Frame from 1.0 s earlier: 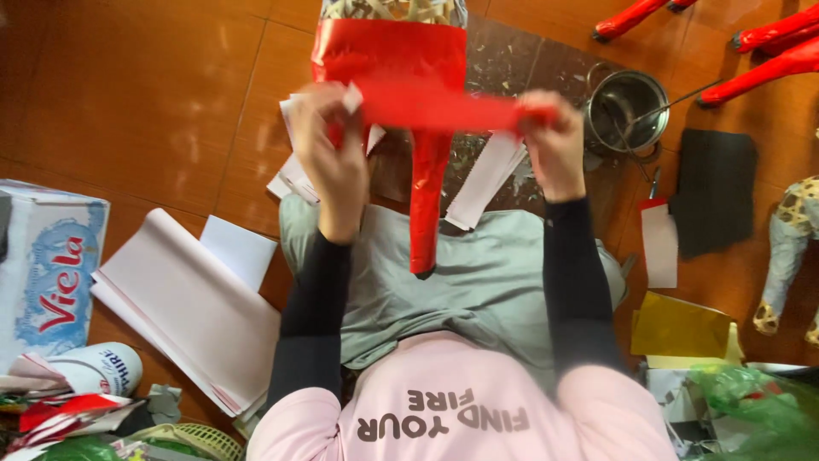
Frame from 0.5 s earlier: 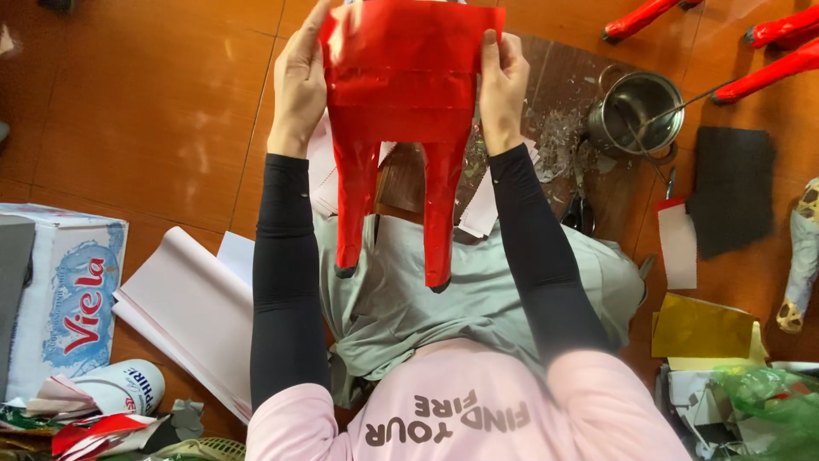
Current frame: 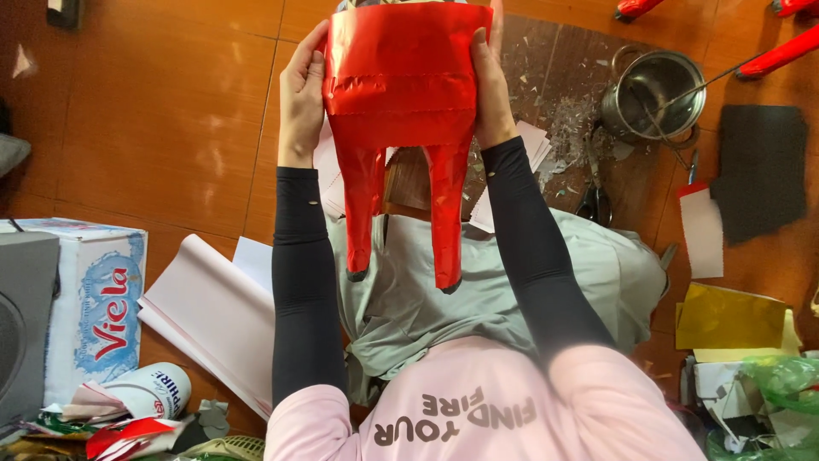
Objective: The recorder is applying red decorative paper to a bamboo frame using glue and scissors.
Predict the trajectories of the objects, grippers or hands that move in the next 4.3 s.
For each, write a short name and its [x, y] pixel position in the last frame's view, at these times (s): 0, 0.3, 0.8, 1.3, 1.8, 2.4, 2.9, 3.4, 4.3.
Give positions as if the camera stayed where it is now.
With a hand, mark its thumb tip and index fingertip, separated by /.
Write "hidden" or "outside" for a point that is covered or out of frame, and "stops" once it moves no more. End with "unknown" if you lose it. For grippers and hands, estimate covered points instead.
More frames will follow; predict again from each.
red paper strip: [407, 38] [400, 35] [395, 37] [392, 38] [387, 38] [382, 38] [389, 39] [388, 42] [394, 36]
left hand: [318, 49]/[328, 22] [314, 53]/[325, 25] [309, 64]/[339, 54] [308, 63]/[339, 55] [302, 62]/[335, 53] [295, 56]/[328, 45] [297, 62]/[332, 54] [300, 66]/[334, 57] [297, 88]/[321, 70]
right hand: [485, 44]/[497, 6] [489, 34]/[501, 4] [480, 53]/[469, 11] [470, 56]/[463, 13] [477, 48]/[473, 6] [468, 50]/[463, 12] [489, 74]/[479, 47] [472, 99]/[467, 56] [475, 102]/[448, 81]

